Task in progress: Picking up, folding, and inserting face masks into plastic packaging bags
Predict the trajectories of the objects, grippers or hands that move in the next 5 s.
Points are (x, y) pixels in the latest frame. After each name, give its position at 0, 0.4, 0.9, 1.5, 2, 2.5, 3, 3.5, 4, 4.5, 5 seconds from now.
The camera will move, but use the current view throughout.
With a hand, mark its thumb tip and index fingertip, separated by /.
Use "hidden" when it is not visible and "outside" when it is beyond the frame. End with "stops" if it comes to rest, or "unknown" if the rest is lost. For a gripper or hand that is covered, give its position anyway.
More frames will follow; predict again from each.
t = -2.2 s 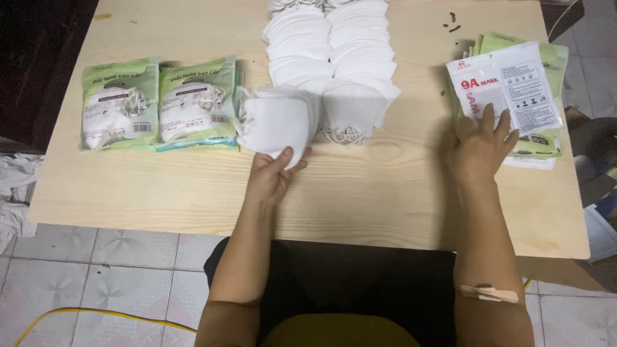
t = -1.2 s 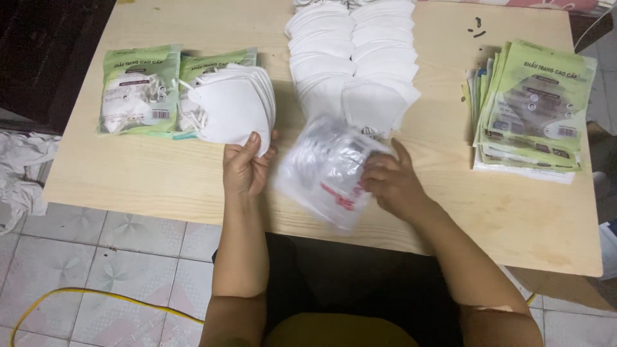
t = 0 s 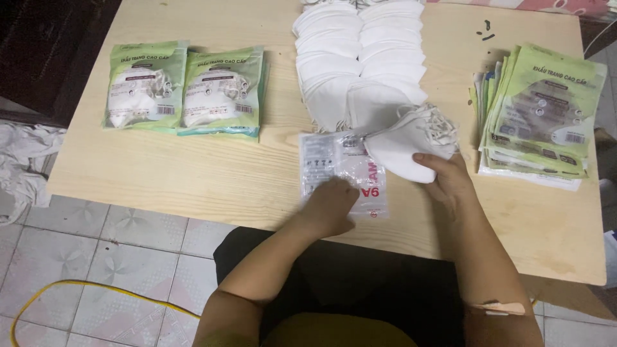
white 9A mask bag: (343, 174) (306, 181) (308, 184) (301, 190) (301, 180) (299, 183) (311, 181) (337, 186) (350, 221) (353, 163) (354, 177)
stack of white masks: (410, 145) (415, 143) (409, 148) (348, 183) (354, 171) (346, 177) (326, 177) (333, 184) (337, 221) (341, 175) (342, 187)
left hand: (351, 223)/(355, 197) (345, 193)/(344, 187) (353, 185)/(340, 171) (343, 180)/(340, 171) (328, 175)/(325, 167) (323, 175)/(319, 168) (352, 183)/(345, 183) (385, 213)/(373, 216) (348, 189)/(349, 192) (310, 147)/(318, 148) (340, 155)/(335, 162)
right hand: (411, 158)/(419, 129) (419, 152)/(425, 128) (413, 154)/(416, 134) (358, 187)/(347, 168) (355, 178)/(351, 161) (350, 181)/(347, 165) (344, 191)/(340, 178) (352, 195)/(348, 180) (357, 196)/(351, 184) (403, 158)/(414, 122) (378, 160)/(380, 153)

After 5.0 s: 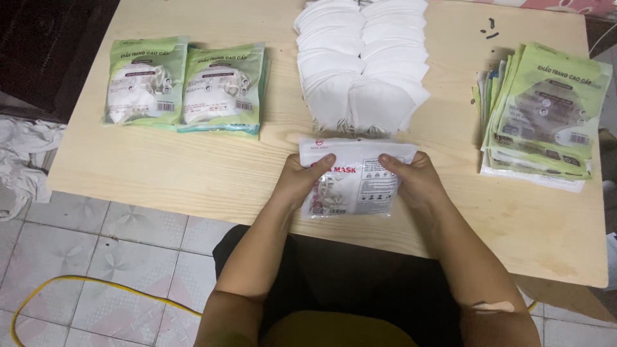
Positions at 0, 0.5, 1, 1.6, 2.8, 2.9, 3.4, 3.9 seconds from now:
white 9A mask bag: (355, 177) (360, 168) (383, 153) (381, 129) (345, 167) (344, 167) (370, 129) (290, 60)
stack of white masks: (343, 187) (346, 178) (365, 164) (363, 144) hidden hidden hidden hidden
left hand: (341, 155)/(336, 162) (328, 150)/(331, 145) (337, 165)/(338, 165) (343, 170)/(340, 159) (322, 149)/(321, 147) (317, 143)/(320, 146) (338, 146)/(294, 130) (365, 159)/(353, 144)
right hand: (380, 160)/(382, 153) (394, 150)/(394, 142) (417, 136)/(417, 127) (424, 134)/(446, 123) (369, 173)/(369, 164) (370, 169)/(368, 164) (382, 147)/(386, 135) (306, 63)/(317, 54)

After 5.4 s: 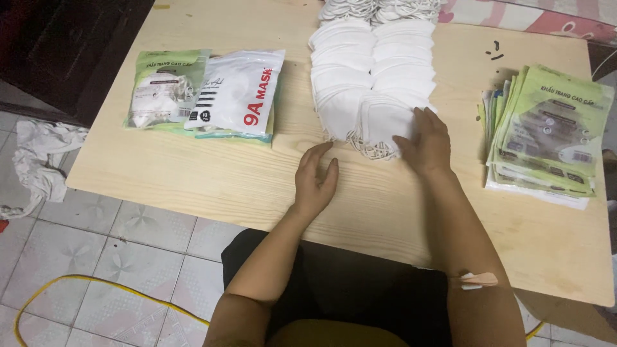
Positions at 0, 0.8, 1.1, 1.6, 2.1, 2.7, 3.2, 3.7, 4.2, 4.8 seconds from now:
stack of white masks: hidden hidden hidden hidden hidden (385, 202) (352, 196) (347, 192) (367, 209) (368, 209)
fanned pile of white masks: (372, 104) (372, 104) (382, 127) (387, 166) (375, 171) (375, 157) stops
left hand: (333, 160)/(331, 145) (348, 149)/(312, 128) (357, 118)/(309, 90) (350, 162)/(318, 132) (346, 176)/(327, 150) (363, 195)/(359, 178) (332, 176)/(340, 168) (330, 172)/(336, 166) (344, 180)/(355, 175) (354, 192)/(364, 185)
right hand: (398, 138)/(417, 111) (382, 115)/(409, 71) (392, 147)/(405, 95) (394, 187)/(396, 132) (399, 194)/(407, 170) (400, 198)/(411, 192) (393, 196)/(398, 174) (413, 179)/(418, 175) (386, 196)/(393, 187) (382, 192)/(386, 187)

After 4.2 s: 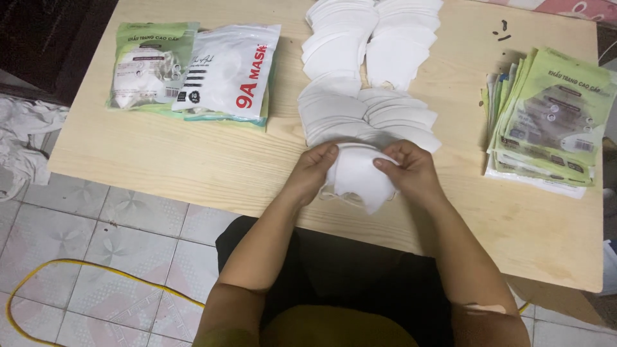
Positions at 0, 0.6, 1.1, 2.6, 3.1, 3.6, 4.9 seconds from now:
stack of white masks: (359, 175) (360, 176) (335, 156) (359, 179) (357, 176) (330, 150) (357, 179)
left hand: (335, 146)/(346, 141) (345, 157)/(356, 151) (313, 137)/(320, 129) (345, 151)/(358, 145) (345, 156)/(356, 148) (301, 129)/(309, 121) (346, 160)/(358, 154)
right hand: (378, 162)/(384, 153) (374, 158)/(378, 153) (385, 155)/(392, 134) (371, 169)/(372, 163) (366, 169)/(372, 155) (388, 160)/(392, 138) (362, 179)/(370, 159)

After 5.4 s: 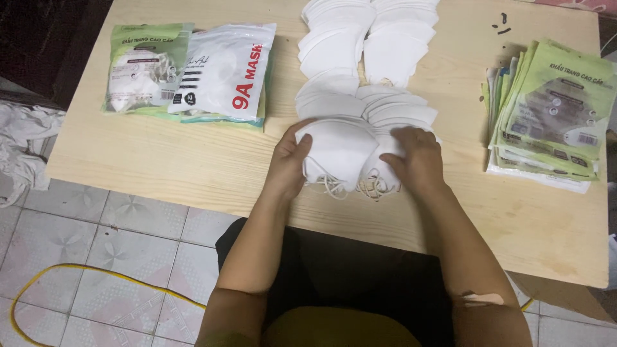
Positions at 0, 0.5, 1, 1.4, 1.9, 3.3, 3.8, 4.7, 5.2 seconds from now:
stack of white masks: (337, 152) (337, 157) (360, 176) (354, 176) (333, 155) (362, 181) (362, 178) (363, 180) (348, 170)
left hand: (309, 134)/(313, 119) (325, 151)/(326, 134) (344, 155)/(348, 149) (344, 157)/(349, 155) (310, 135)/(316, 134) (337, 154)/(351, 165) (337, 153)/(351, 159) (335, 153)/(352, 165) (329, 145)/(342, 152)
right hand: (385, 154)/(392, 131) (403, 139)/(412, 137) (375, 166)/(386, 154) (374, 159)/(380, 150) (385, 154)/(395, 134) (379, 170)/(380, 155) (375, 163)/(379, 150) (383, 161)/(385, 152) (413, 142)/(421, 137)

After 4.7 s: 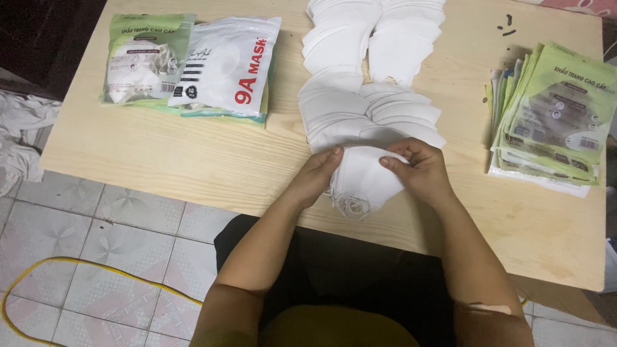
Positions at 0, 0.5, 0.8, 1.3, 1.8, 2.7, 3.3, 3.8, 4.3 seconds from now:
stack of white masks: (366, 178) (351, 168) (367, 178) (364, 181) (351, 168) (336, 150) (361, 176) (324, 137) (339, 151)
left hand: (339, 150)/(356, 163) (333, 142)/(346, 150) (342, 144)/(357, 152) (354, 159)/(360, 158) (332, 143)/(340, 141) (318, 140)/(321, 131) (349, 154)/(351, 147) (295, 119)/(301, 115) (315, 132)/(323, 129)
right hand: (386, 160)/(389, 151) (418, 141)/(425, 136) (385, 161)/(390, 154) (376, 159)/(380, 155) (389, 140)/(399, 129) (430, 127)/(434, 127) (381, 159)/(385, 154) (386, 153)/(399, 126) (453, 126)/(455, 124)

